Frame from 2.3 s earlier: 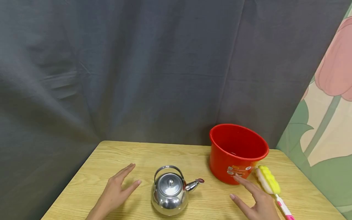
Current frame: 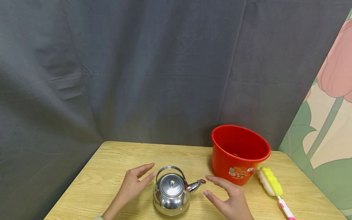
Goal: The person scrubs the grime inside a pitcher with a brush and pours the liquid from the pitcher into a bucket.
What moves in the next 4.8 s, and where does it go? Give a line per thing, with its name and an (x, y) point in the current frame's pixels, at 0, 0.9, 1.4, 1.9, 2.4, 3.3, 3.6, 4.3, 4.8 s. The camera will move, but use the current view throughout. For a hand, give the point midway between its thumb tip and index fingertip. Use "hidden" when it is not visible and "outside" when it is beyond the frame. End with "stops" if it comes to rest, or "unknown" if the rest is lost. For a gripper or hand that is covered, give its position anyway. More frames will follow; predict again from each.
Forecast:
right hand: (209, 184) (195, 184) (192, 184) (189, 183) (186, 184) (182, 184) (181, 184) (178, 180) (177, 178)

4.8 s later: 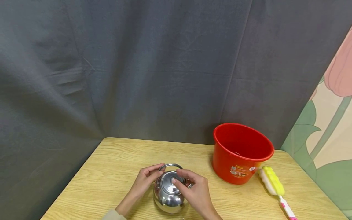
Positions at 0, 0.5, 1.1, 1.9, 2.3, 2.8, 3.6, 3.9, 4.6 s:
round steel teapot lid: (173, 183) (173, 183) (172, 183) (172, 183) (173, 182) (173, 180) (181, 175) (188, 177) (202, 183)
right hand: (178, 176) (175, 174) (174, 178) (174, 179) (174, 178) (174, 176) (184, 172) (191, 173) (205, 179)

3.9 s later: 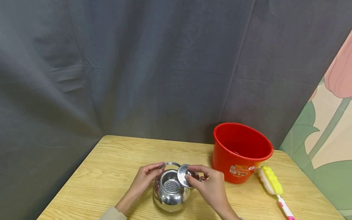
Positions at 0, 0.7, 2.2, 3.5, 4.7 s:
round steel teapot lid: (188, 176) (202, 182) (219, 198) (221, 205) (220, 208)
right hand: (191, 172) (205, 178) (221, 193) (223, 202) (222, 207)

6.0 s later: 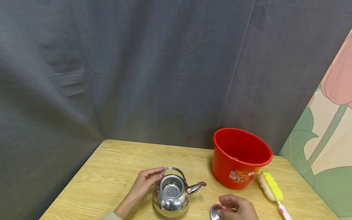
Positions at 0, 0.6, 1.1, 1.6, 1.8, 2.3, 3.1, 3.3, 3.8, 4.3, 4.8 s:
right hand: (221, 205) (218, 194) (212, 193) (209, 192) (208, 191) (203, 190) (198, 189) (197, 189) (193, 189) (190, 188) (185, 188)

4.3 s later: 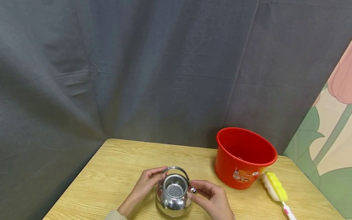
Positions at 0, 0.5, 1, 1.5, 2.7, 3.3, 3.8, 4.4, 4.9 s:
right hand: (193, 188) (188, 188) (183, 189) (179, 189) (174, 202) (175, 198) (175, 197) stops

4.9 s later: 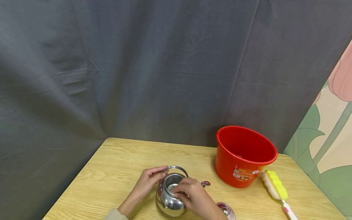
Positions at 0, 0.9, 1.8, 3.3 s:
perforated steel tea strainer: (175, 185) (179, 179) (198, 180) (236, 189)
right hand: (177, 194) (182, 187) (201, 192) (240, 200)

